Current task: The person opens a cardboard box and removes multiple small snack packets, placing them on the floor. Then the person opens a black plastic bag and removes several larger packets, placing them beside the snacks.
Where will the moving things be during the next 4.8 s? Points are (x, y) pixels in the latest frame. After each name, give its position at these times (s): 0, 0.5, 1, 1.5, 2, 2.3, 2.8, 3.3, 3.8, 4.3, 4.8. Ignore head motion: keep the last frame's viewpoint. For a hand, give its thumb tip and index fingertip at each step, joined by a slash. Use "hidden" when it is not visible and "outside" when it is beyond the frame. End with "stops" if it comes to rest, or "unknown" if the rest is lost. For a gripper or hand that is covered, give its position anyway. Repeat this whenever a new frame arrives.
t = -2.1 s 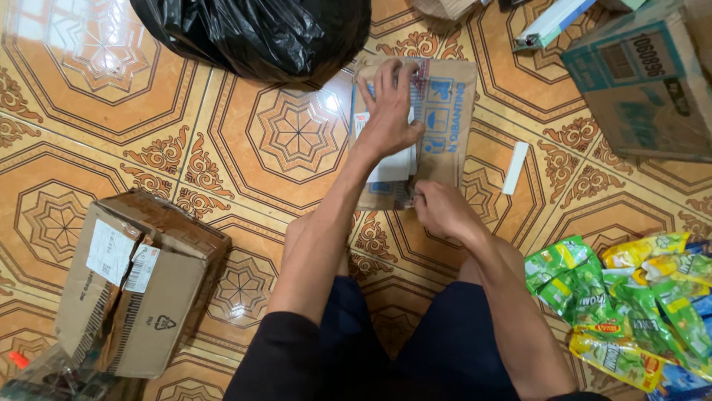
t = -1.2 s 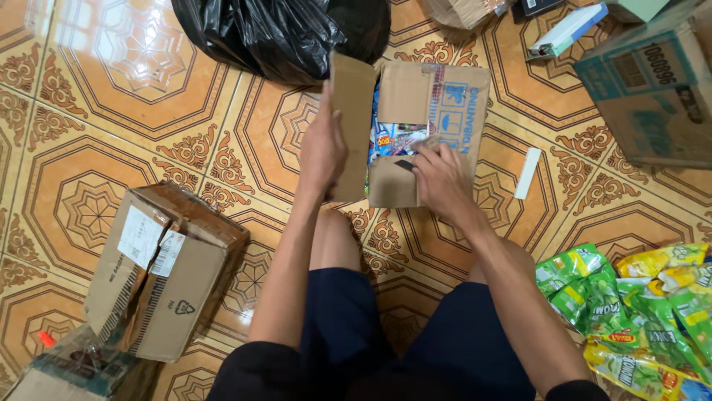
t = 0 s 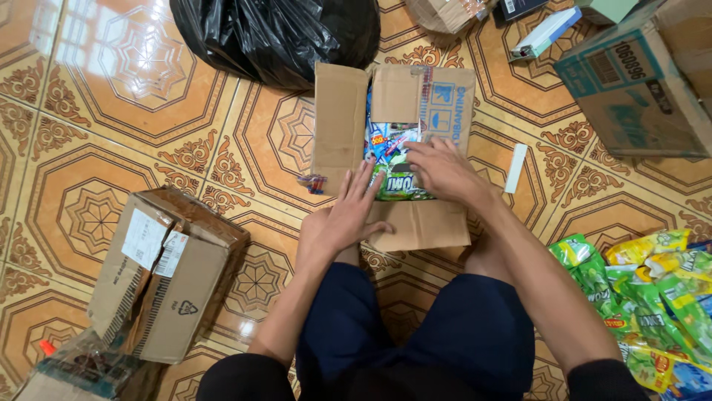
small cardboard box with blue print: (412, 143) (414, 144) (412, 145) (412, 143) (410, 138) (410, 136) (409, 148) (402, 166) (413, 165) stops
small metal cutter blade: hidden (472, 155) (502, 158) (483, 157) (473, 152) (471, 155) (478, 152) (541, 163) (520, 165) (529, 163) hidden
left hand: (393, 231)/(381, 170) (392, 228)/(376, 169) (396, 232)/(376, 173) (394, 231)/(375, 176) (407, 165)/(403, 113) (387, 127)/(398, 53) (388, 84)/(368, 86) (322, 114)/(318, 136) (327, 131)/(327, 89) (371, 150)/(337, 97) (360, 153)/(355, 143)
right hand: (414, 170)/(409, 164) (491, 170)/(485, 159) (506, 165)/(502, 167) (484, 167)/(478, 167) (481, 160)/(477, 153) (476, 159)/(475, 160) (481, 158)/(480, 160) (547, 158)/(550, 155) (531, 159)/(533, 164) (477, 217)/(481, 218) (500, 173)/(513, 165)

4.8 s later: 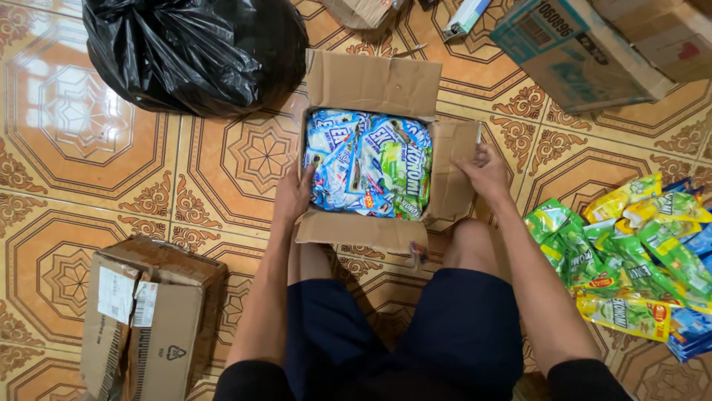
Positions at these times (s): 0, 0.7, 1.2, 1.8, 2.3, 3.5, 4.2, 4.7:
green and white Ekonomi pouch: (406, 175) (406, 175) (389, 180) (319, 178) (304, 185) hidden hidden hidden
blue and white Ekonomi pouch: hidden hidden (385, 144) (389, 146) (380, 164) (306, 189) (298, 191) (297, 194)
crumpled green pouch: hidden hidden hidden (407, 199) (407, 199) (399, 191) (329, 140) (332, 155)
left hand: (311, 167)/(307, 157) (319, 189)/(315, 157) (339, 201)/(340, 190) (337, 182)/(336, 173) (325, 188)/(326, 180) (297, 196)/(294, 181) (285, 199)/(288, 187) (281, 202)/(284, 186)
right hand: (454, 158)/(469, 147) (432, 158)/(429, 125) (402, 171)/(405, 154) (390, 139)/(404, 116) (376, 161)/(384, 149) (400, 188)/(412, 179) (332, 157)/(337, 115) (344, 173)/(340, 144)

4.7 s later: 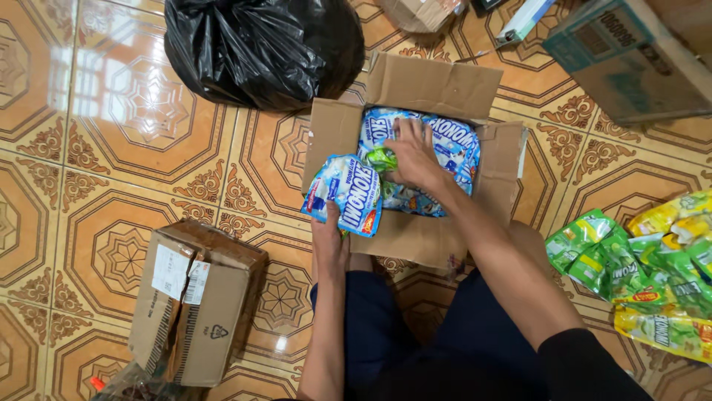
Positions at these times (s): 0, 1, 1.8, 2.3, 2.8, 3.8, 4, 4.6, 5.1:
blue and white Ekonomi pouch: (345, 195) (503, 207) (625, 182) stops
crumpled green pouch: (382, 159) (688, 236) (669, 201) (658, 201) stops
blue and white Ekonomi pouch: (403, 129) (625, 201) hidden hidden hidden hidden hidden hidden hidden
bunch of blue and white pouches: hidden hidden hidden hidden hidden (416, 181) (419, 186) (393, 194) (377, 185)
left hand: (331, 200)/(333, 186) (489, 208)/(484, 193) (628, 178)/(610, 175) (639, 199)/(620, 165) (525, 207)/(513, 164) (421, 189)/(409, 171) (415, 196)/(413, 179) (398, 200)/(388, 185) (379, 187)/(376, 181)
right hand: (389, 177)/(388, 149) (664, 227)/(659, 207) (665, 195)/(654, 188) (630, 213)/(645, 210) (552, 201)/(567, 187) (445, 180)/(458, 152) (449, 166)/(466, 139) (443, 154)/(459, 146) (422, 148)/(429, 130)

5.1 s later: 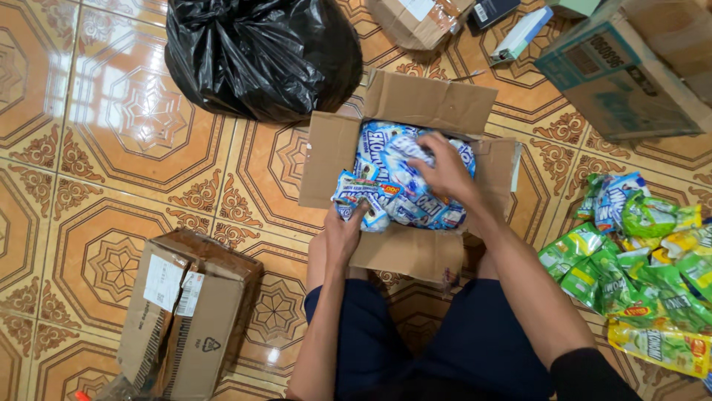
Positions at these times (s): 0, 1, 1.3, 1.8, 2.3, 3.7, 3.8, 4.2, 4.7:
bunch of blue and white pouches: (364, 200) (361, 200) (361, 199) (382, 179) (385, 170) (389, 162) (388, 164) (388, 172) (366, 177)
small bunch of blue and white pouches: hidden hidden (392, 148) (441, 163) (433, 160) (430, 160) (431, 160) (432, 169) (439, 182)
left hand: (365, 203)/(363, 196) (361, 205)/(356, 196) (362, 204)/(359, 197) (388, 195)/(374, 179) (398, 188)/(382, 169) (404, 183)/(364, 150) (403, 180)/(370, 155) (396, 179)/(380, 165) (367, 183)/(355, 167)
right hand: (410, 163)/(417, 144) (399, 179)/(392, 150) (381, 176)/(402, 129) (429, 175)/(440, 165) (418, 177)/(454, 147) (414, 165)/(449, 142) (414, 166)/(453, 142) (427, 178)/(444, 152) (417, 195)/(435, 169)

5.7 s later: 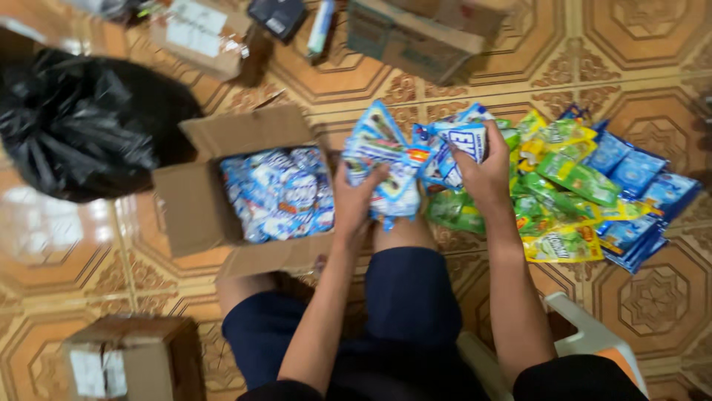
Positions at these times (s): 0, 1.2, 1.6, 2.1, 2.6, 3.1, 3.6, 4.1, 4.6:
bunch of blue and white pouches: (380, 162) (452, 155) stops
small bunch of blue and white pouches: (453, 153) (481, 145) stops
large bunch of blue and white pouches: (284, 192) (284, 192) (284, 192) (288, 194) (280, 195) (277, 195) (274, 195) (271, 191) (266, 188)
left hand: (383, 170)/(370, 154) (398, 190)/(371, 156) (268, 208)/(242, 209) (278, 202)/(257, 213) (266, 207)/(263, 205) (264, 203)/(257, 200) (253, 204)/(255, 200) (252, 204)/(248, 195) (242, 206)/(236, 196)
right hand: (452, 147)/(461, 131) (412, 158)/(413, 153) (274, 199)/(293, 167) (289, 185)/(332, 179) (280, 198)/(298, 179) (276, 209)/(289, 189) (293, 215)/(282, 192) (264, 216)/(272, 170) (260, 208)/(261, 188)

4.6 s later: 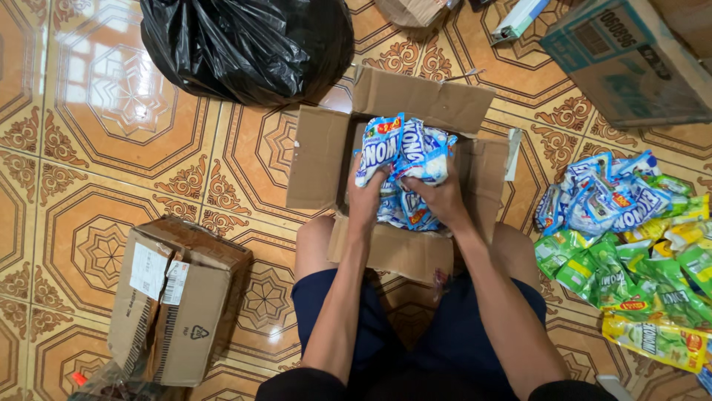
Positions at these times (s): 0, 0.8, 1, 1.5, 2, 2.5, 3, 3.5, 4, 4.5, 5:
large bunch of blue and white pouches: (403, 154) (590, 199) (618, 200) (622, 198) (613, 205) stops
bunch of blue and white pouches: hidden (437, 188) (437, 188) (437, 188) (437, 188) (437, 188) (412, 185) (417, 190) (419, 190) (439, 181) (467, 189)
left hand: (387, 168)/(383, 153) (586, 219)/(586, 191) (614, 216)/(610, 187) (619, 222)/(607, 186) (627, 225)/(632, 178) (406, 188)/(379, 144) (395, 206)/(383, 173) (399, 203)/(392, 190) (402, 190)/(395, 185) (417, 174)/(405, 169) (446, 182)/(437, 172)
right hand: (406, 179)/(414, 157) (619, 242)/(645, 220) (651, 231)/(669, 217) (647, 226)/outside (656, 223)/(697, 206) (415, 203)/(452, 168) (412, 205)/(446, 162) (416, 207)/(431, 174) (422, 195)/(427, 173) (441, 176)/(445, 155) (475, 186)/(475, 162)

